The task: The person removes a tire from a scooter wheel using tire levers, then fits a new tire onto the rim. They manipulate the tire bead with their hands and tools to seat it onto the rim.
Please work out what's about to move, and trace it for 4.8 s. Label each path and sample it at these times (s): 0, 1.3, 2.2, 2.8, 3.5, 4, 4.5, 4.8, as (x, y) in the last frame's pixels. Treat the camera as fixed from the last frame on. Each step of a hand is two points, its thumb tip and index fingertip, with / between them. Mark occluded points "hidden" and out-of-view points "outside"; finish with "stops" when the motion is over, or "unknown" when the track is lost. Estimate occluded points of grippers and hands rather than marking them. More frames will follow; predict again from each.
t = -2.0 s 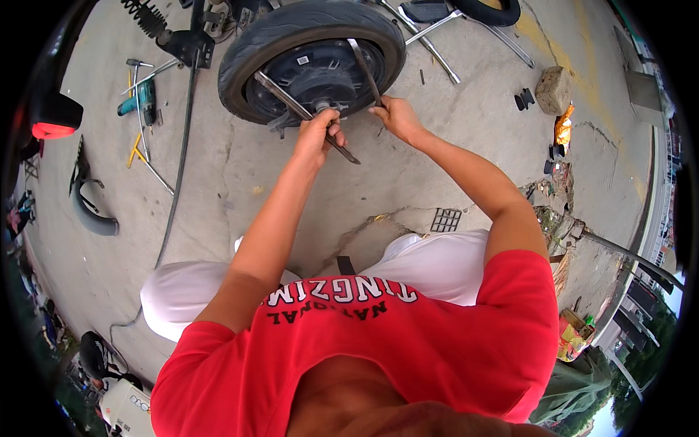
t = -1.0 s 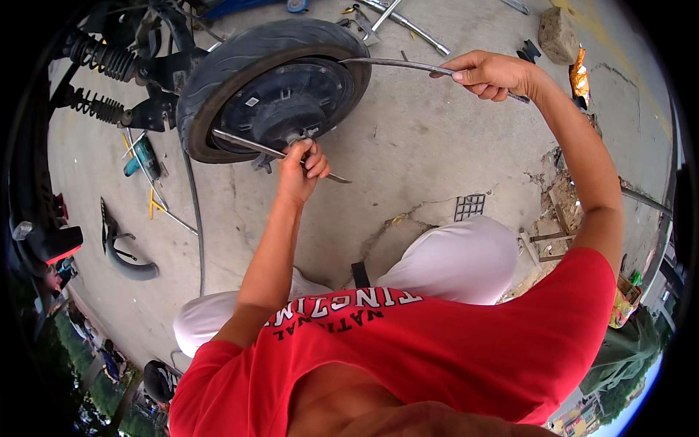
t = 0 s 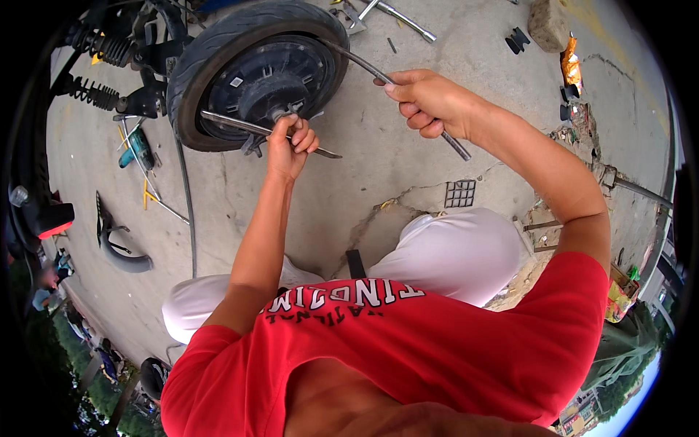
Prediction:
flat steel tire lever: (271, 133) (243, 160) (382, 145) stops
long curved steel tire lever: (402, 93) (321, 116) (381, 105) (308, 190) (282, 187) (258, 192) (248, 197) (243, 198)
worn black scooter tire: (242, 31) (250, 42) (240, 48) (221, 95) (234, 87) (237, 85) (235, 91) (236, 92)
black scooter wheel rim with hub motor: (269, 90) (274, 94) (280, 86) (296, 69) (298, 60) stops
left hand: (295, 117)/(298, 129) (268, 140)/(278, 167) (299, 183)/(298, 178) (247, 135)/(235, 115) (244, 114)/(232, 99) stops
right hand: (390, 90)/(379, 91) (309, 141)/(309, 145) (396, 135)/(398, 136) (309, 194)/(315, 208) (280, 192)/(279, 204) (253, 181)/(250, 197) (241, 177)/(235, 198) (237, 176)/(233, 196)

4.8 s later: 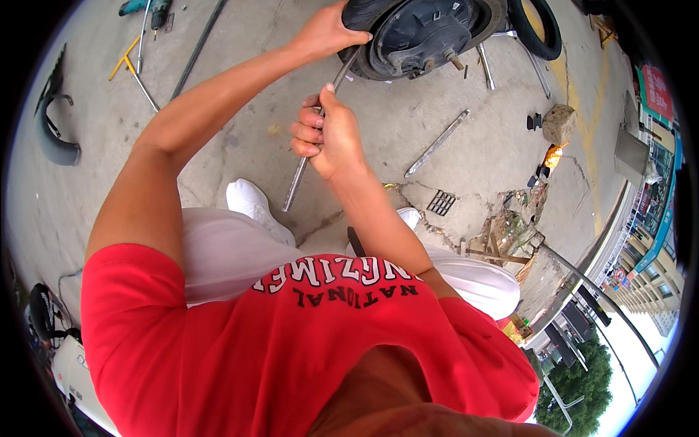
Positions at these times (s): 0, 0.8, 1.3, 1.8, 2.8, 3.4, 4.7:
long curved steel tire lever: (321, 111) (368, 120) (392, 126) (411, 108) (413, 101) (429, 58) (343, 123)
worn black scooter tire: (360, 13) (361, 14) (356, 15) (350, 19) (343, 13) (352, 9) (336, 14)
black scooter wheel rim with hub motor: (426, 35) (423, 35) (421, 36) (419, 37) (403, 34) (410, 31) (389, 35)
left hand: (370, 33)/(366, 19) (371, 41)/(359, 13) (367, 49)/(350, 15) (359, 49)/(351, 11) (351, 52)/(338, 11) (368, 52)/(334, 7) (359, 61)/(341, 35)
right hand: (330, 86)/(311, 103) (362, 88)/(354, 107) (377, 99)/(366, 116) (418, 130)/(416, 103) (424, 119)/(418, 99) (452, 69)/(460, 68) (345, 125)/(333, 148)

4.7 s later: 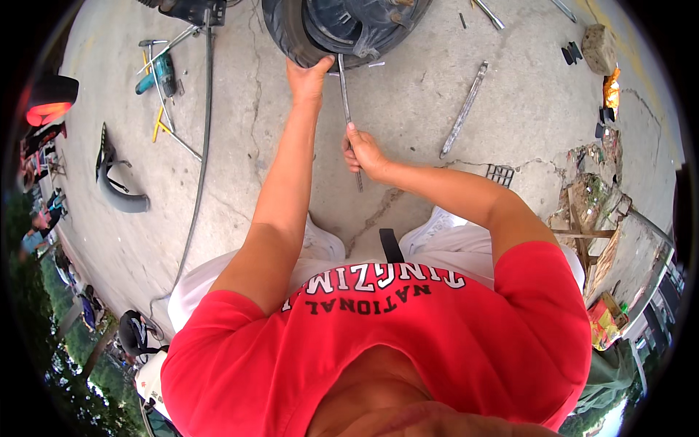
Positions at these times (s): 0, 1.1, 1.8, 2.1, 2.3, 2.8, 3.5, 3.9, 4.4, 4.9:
long curved steel tire lever: (348, 120) (407, 99) (432, 67) (424, 84) (423, 99) (453, 86) outside outside (419, 67) (412, 104)
worn black scooter tire: (286, 27) (287, 24) (289, 17) outside outside outside outside outside outside outside
black scooter wheel rim with hub motor: (358, 19) (358, 17) (358, 19) (359, 2) outside (379, 2) outside outside outside outside
left hand: (332, 57)/(307, 41) (328, 48)/(286, 33) (321, 7)/outside (319, 18)/(267, 2) (318, 25)/(266, 9) outside outside outside outside outside
right hand: (350, 121)/(347, 148) (436, 130)/(427, 108) (468, 79)/(455, 67) (459, 103)/(447, 90) (453, 124)/(443, 107) (487, 112)/(479, 92) outside outside (456, 84)/(469, 90) (426, 131)/(420, 145)

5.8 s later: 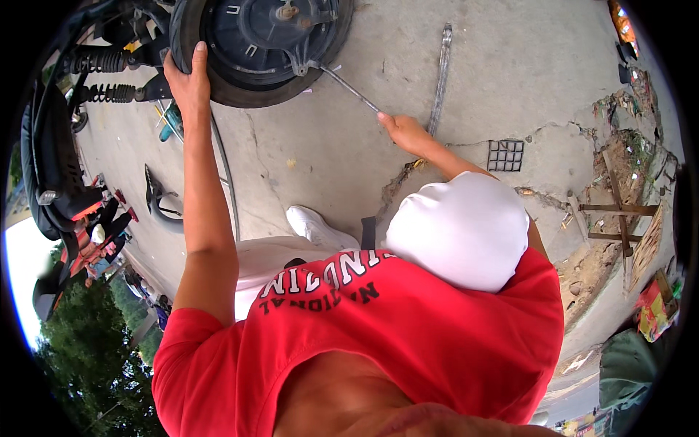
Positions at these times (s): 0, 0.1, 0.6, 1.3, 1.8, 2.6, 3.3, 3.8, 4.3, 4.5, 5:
long curved steel tire lever: (365, 101) (358, 104) (371, 90) (390, 22) (408, 39) (430, 61) (400, 64) (401, 45) (406, 29) (411, 12) (406, 35)
worn black scooter tire: (190, 27) (188, 25) (193, 25) (204, 31) (211, 26) (202, 16) outside (190, 0) (188, 2) (187, 7) (185, 10)
left hand: (202, 41)/(172, 49) (201, 38)/(175, 47) (218, 36)/(171, 38) (232, 29)/(177, 30) (239, 15)/(183, 17) (226, 48)/(180, 40) (203, 14)/(188, 19) (193, 23)/(183, 23) (193, 25)/(181, 24) stops
right hand: (377, 115)/(392, 138) (372, 121)/(383, 148) (388, 101)/(409, 126) (403, 24)/(444, 9) outside (452, 90)/(456, 94) (416, 82)/(412, 75) (425, 58)/(420, 64) (431, 37)/(437, 40) (437, 16)/(444, 19) (424, 43)/(440, 54)

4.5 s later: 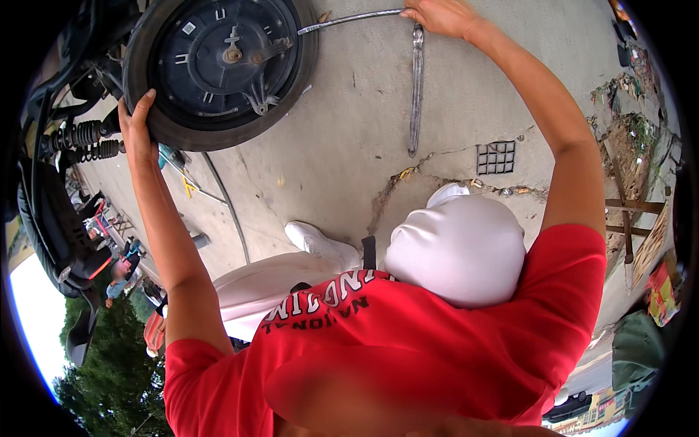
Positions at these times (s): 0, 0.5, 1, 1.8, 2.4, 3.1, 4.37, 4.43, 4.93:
long curved steel tire lever: (377, 13) (374, 41) (379, 54) (378, 43) (253, 19) (78, 60) outside outside (210, 48)
worn black scooter tire: (140, 66) (139, 69) (144, 76) (186, 105) (246, 94) (313, 51) (282, 98) (277, 101) (247, 91)
black scooter wheel rim with hub motor: (226, 59) (225, 61) (230, 64) (229, 100) (198, 63) (253, 28) (265, 25) (260, 24) (241, 11)
left hand: (150, 89)/(141, 83) (149, 90)/(142, 85) (155, 89)/(143, 88) (157, 106)/(168, 81) (216, 72)/(214, 53) (276, 41)/(266, 27) (263, 31)/(253, 21) (256, 30)/(246, 20) (222, 12)/(222, 4)
right hand: (405, 14)/(416, 15) (395, 48)/(415, 55) (377, 55)/(398, 71) (391, 79)/(399, 96) (163, 35)/(181, 8) unknown

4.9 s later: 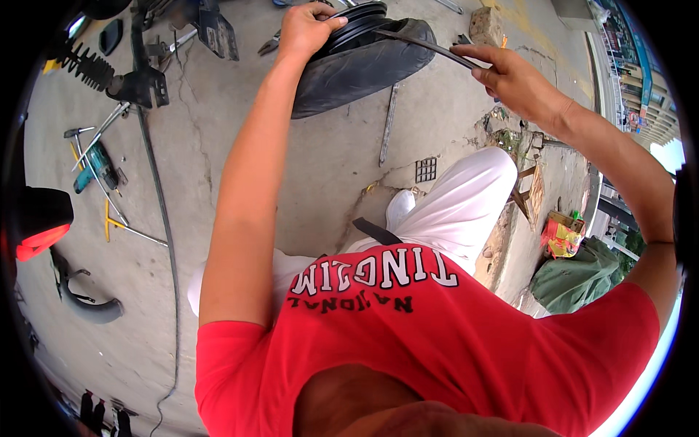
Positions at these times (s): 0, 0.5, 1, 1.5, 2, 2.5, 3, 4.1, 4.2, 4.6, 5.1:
long curved steel tire lever: (451, 55) (433, 50) (419, 73) (406, 59) (417, 72) (447, 93) (462, 98) (484, 97) (501, 77) (524, 82) (515, 83)
worn black scooter tire: (358, 76) (359, 61) (367, 76) (347, 72) (361, 90) (408, 122) (426, 122) (443, 108) (449, 103) (477, 88) (464, 91)
black scooter wheel rim with hub motor: (349, 27) (345, 14) (351, 22) (318, 20) (327, 41) (301, 76) (292, 83) (304, 85) (303, 82) stops
left hand: (343, 20)/(331, 13) (349, 23)/outside (349, 30)/(325, 1) (321, 21)/outside (340, 38)/(308, 12) (300, 44)/(274, 21) (297, 59)/(278, 34) (328, 47)/(296, 34) (325, 43)/(293, 33) (317, 37)/(291, 36) (308, 35)/(287, 34)
right hand: (474, 71)/(453, 50) (451, 76)/(436, 53) (448, 101)/(436, 71) (421, 95)/(420, 65) (400, 44)/(396, 62) (430, 96)/(420, 105) (452, 85)/(445, 95) (486, 74)/(477, 85) (496, 77)/(484, 85) (511, 91)/(492, 76) (512, 74)/(491, 72)

